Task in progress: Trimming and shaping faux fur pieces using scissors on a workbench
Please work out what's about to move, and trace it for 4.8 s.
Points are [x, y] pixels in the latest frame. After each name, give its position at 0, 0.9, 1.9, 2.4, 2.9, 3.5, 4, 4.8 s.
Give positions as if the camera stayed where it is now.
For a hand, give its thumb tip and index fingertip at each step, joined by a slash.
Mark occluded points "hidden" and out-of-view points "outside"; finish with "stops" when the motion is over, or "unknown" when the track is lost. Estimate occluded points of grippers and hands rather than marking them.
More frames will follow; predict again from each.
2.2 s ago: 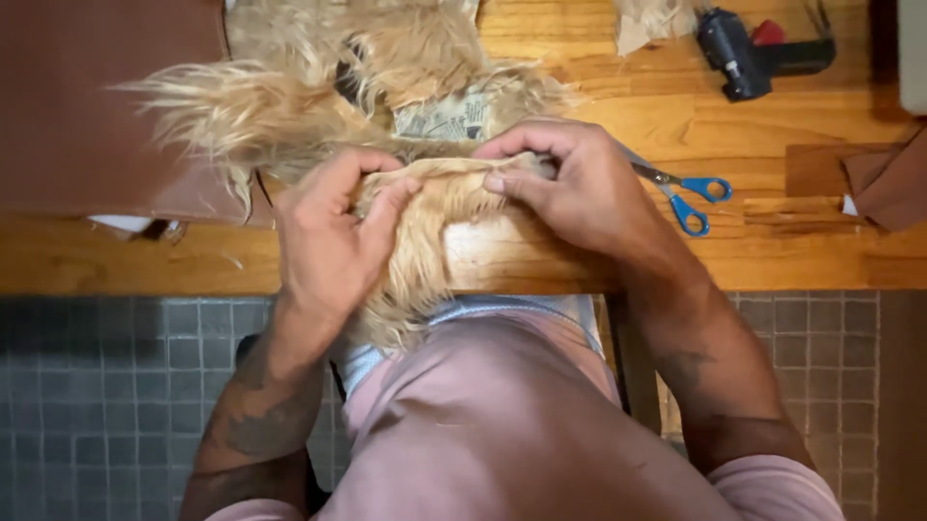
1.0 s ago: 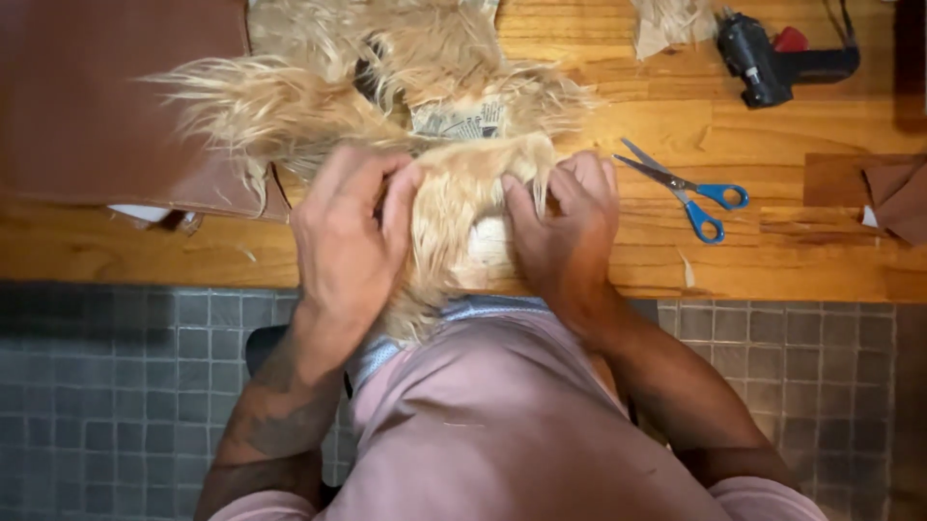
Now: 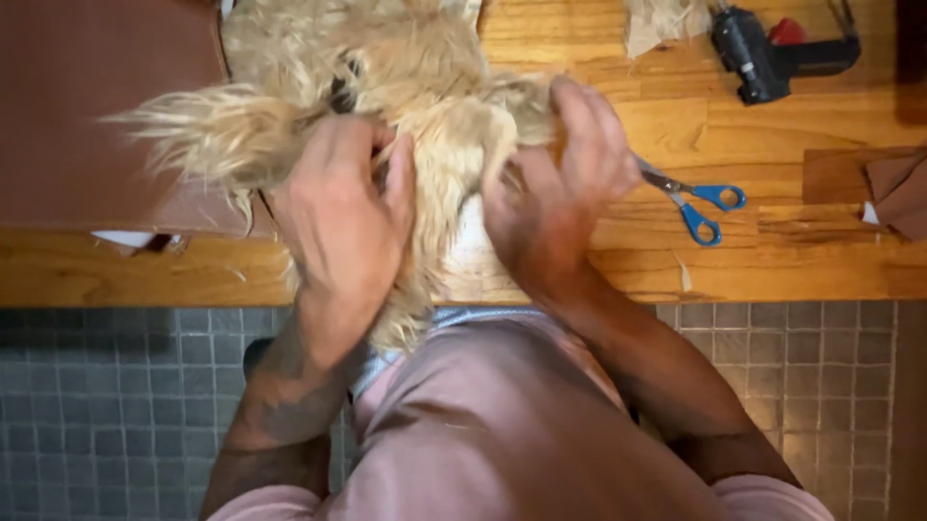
long blond faux fur strip: [439, 188] [482, 265] [486, 293] [486, 298] [489, 293] [471, 297] [471, 295] [467, 301]
blue-handled scissors: [681, 191] [681, 191] [681, 191] [681, 191] [681, 191] [686, 238] [682, 269] [599, 365]
left hand: [399, 131]/[387, 147] [530, 226]/[521, 220] [552, 243]/[553, 231] [567, 265]/[557, 253] [565, 263]/[563, 241] [548, 257]/[544, 232] [548, 240]/[548, 231] [542, 247]/[541, 224]
right hand: [501, 165]/[516, 175] [650, 188]/[651, 176] [574, 215]/[573, 210] [601, 198]/[598, 194] [588, 232]/[600, 250] [699, 261]/[688, 225] [724, 306]/[706, 262] [605, 397]/[592, 335]

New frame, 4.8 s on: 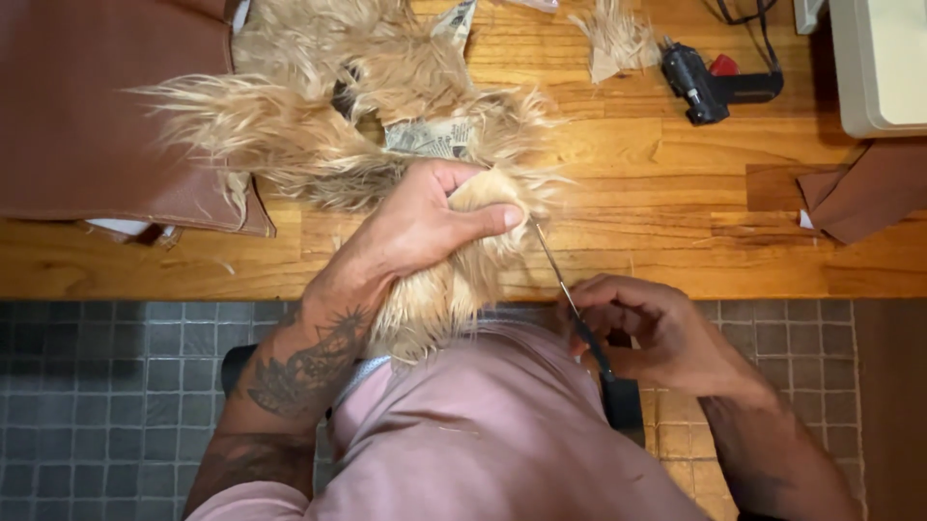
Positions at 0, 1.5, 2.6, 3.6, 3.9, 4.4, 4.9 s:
blue-handled scissors: [569, 301] [573, 270] [565, 266] [579, 244] [667, 205] [560, 251] [560, 249]
left hand: [521, 224]/[520, 205] [543, 225]/[496, 242] [548, 232]/[545, 230] [550, 230]/[549, 225] [541, 234]/[539, 203] [533, 240]/[517, 198] [539, 243]/[516, 200]
right hand: [580, 370]/[566, 311] [593, 319]/[584, 284] [575, 326]/[572, 274] [582, 297]/[584, 255] [636, 247]/[648, 214] [566, 312]/[563, 252] [572, 303]/[565, 252]

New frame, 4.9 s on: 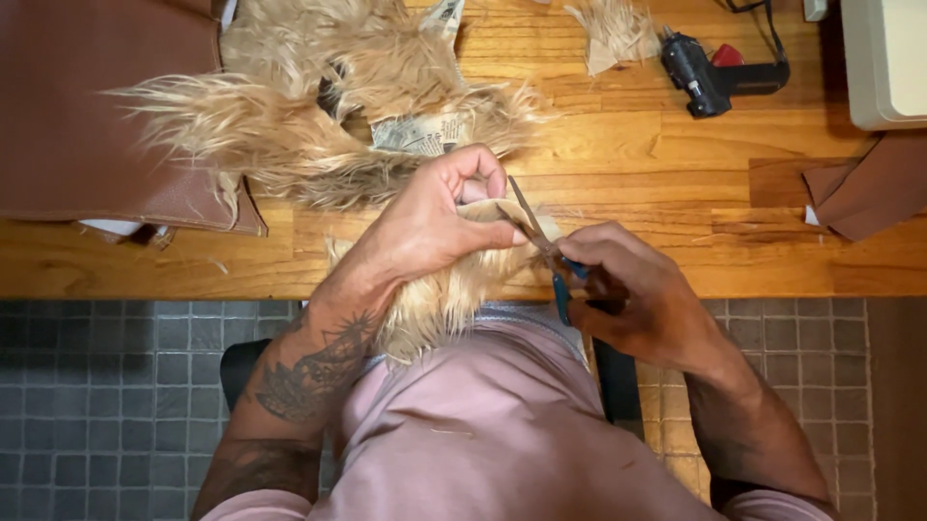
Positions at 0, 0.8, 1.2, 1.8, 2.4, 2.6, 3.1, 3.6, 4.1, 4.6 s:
long blond faux fur strip: [452, 285] [450, 286] [448, 287] [428, 283] [384, 283] [378, 279] [399, 280] [382, 198] [416, 155] [423, 150]
blue-handled scissors: [550, 250] [549, 250] [549, 248] [658, 195] stops
small faux fur offcut: hidden hidden hidden [515, 243] [515, 217] [655, 96] [661, 107] stops
left hand: [531, 244]/[508, 199] [530, 245]/[506, 205] [530, 249]/[513, 207] [473, 220]/[465, 191] [411, 223]/[394, 187] [403, 221]/[379, 186] [427, 236]/[416, 204] [368, 169]/[368, 156] [410, 146]/[385, 124] [414, 142]/[389, 116]
right hand: [566, 304]/[559, 253] [569, 301]/[559, 256] [569, 288]/[556, 250] [697, 241]/[676, 224] [548, 217]/[521, 218] [657, 108]/[642, 97] [452, 209]/[456, 202] [448, 158]/[447, 162] [457, 134]/[472, 149] [459, 112]/[486, 71]

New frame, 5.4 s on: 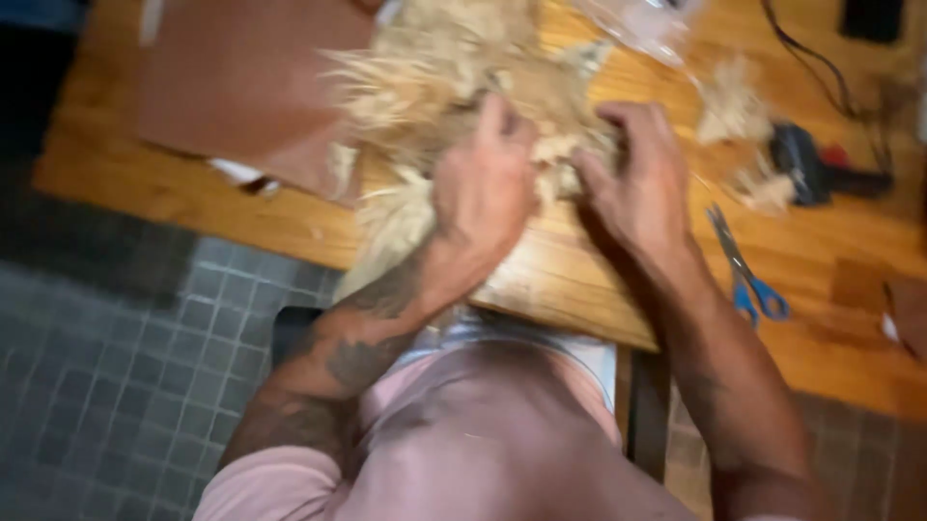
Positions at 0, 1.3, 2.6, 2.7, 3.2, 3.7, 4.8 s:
long blond faux fur strip: [543, 166] [536, 167] [489, 189] [487, 182] [486, 166] [496, 165] [502, 169]
left hand: [532, 176]/[526, 143] [507, 130]/[518, 120] [471, 140]/[467, 141] [499, 132]/[474, 121] [476, 105]/[468, 99] [514, 143]/[487, 115] [501, 154]/[507, 126]
right hand: [582, 151]/[601, 111] [555, 170]/[596, 116] [563, 169]/[586, 136] [563, 169]/[587, 136] [570, 163]/[585, 141] [564, 163]/[593, 140] [571, 156]/[580, 147]

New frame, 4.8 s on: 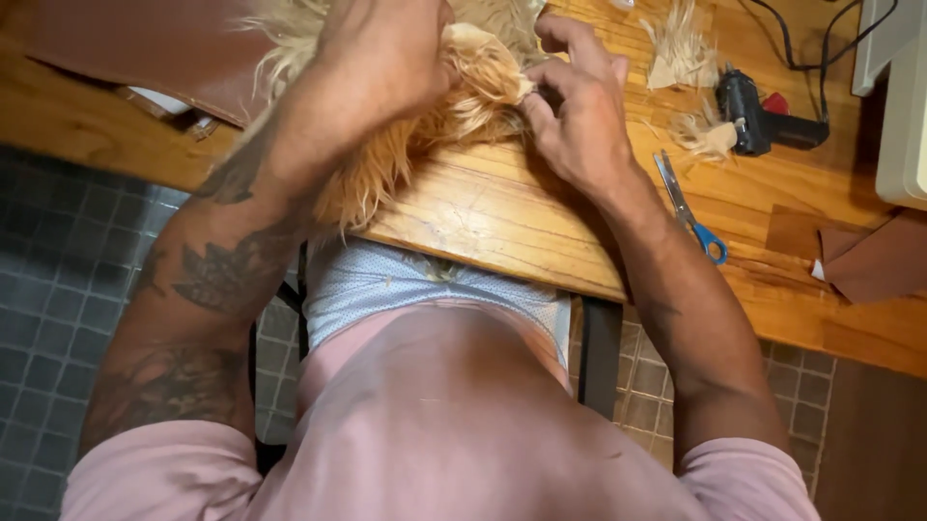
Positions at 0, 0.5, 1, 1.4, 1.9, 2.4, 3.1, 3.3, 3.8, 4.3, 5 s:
long blond faux fur strip: [442, 104] [445, 102] [431, 103] [434, 91] [431, 89] [443, 87] [454, 75] [456, 69] [469, 79] [464, 68] [459, 69]
left hand: [438, 85]/[443, 54] [464, 85]/[446, 52] [475, 70]/[418, 18] [414, 29]/[415, 16] [419, 58]/[418, 30] [429, 65]/[411, 36] [443, 75]/[417, 44] [444, 81]/[415, 36] [476, 42]/[450, 42] [461, 25]/[455, 36] [432, 20]/[452, 12]
right hand: [513, 94]/[522, 84] [530, 98]/[518, 73] [524, 106]/[523, 55] [519, 106]/[523, 60] [526, 102]/[519, 84] [528, 101]/[518, 79] [501, 86]/[531, 64] [498, 89]/[528, 62] [508, 87]/[524, 58] [508, 85]/[530, 67] [507, 84]/[531, 67]

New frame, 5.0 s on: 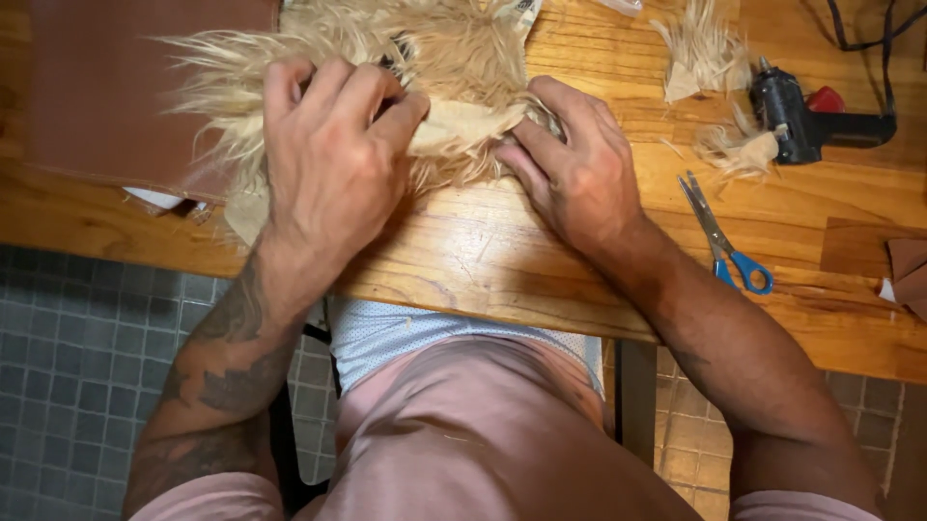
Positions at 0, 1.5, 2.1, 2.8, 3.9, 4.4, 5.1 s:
long blond faux fur strip: [437, 142] [456, 252] [452, 259] [442, 280] [450, 289] [456, 288] [442, 298]
blue-handled scissors: [720, 240] [720, 240] [679, 288] [664, 303] [518, 347] [592, 286] [582, 291]
left hand: [399, 98]/[419, 88] [423, 252]/[430, 233] [475, 234]/[462, 244] [472, 251]/[470, 244] [479, 245]/[479, 237] [467, 252]/[468, 242] [468, 274]/[477, 254]
right hand: [493, 145]/[518, 123] [615, 172]/[625, 149] [690, 336]/[693, 294] [660, 345]/[674, 310] [467, 281]/[490, 276] [547, 239]/[556, 241] [510, 247]/[520, 245]

